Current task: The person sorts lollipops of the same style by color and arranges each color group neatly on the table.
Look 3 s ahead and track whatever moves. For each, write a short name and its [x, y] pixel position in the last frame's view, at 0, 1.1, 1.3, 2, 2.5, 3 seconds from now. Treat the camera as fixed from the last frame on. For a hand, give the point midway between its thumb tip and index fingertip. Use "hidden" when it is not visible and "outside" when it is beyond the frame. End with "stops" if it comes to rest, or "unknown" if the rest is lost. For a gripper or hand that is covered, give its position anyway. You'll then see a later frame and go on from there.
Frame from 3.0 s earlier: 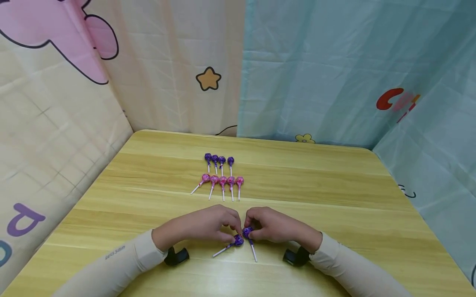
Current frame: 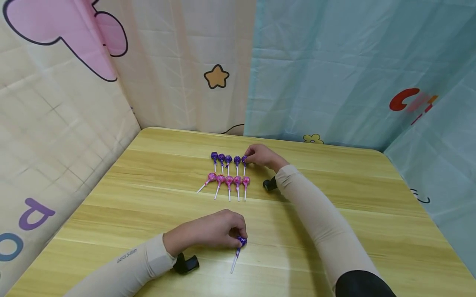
purple lollipop: [239, 251] [240, 251] [239, 250] [246, 228] [254, 173] [257, 162]
left hand: [240, 246] [241, 246] [241, 245] [247, 220] [254, 168] [258, 156]
right hand: [243, 159] [245, 160] [250, 160] [269, 171] [278, 177] [284, 179]

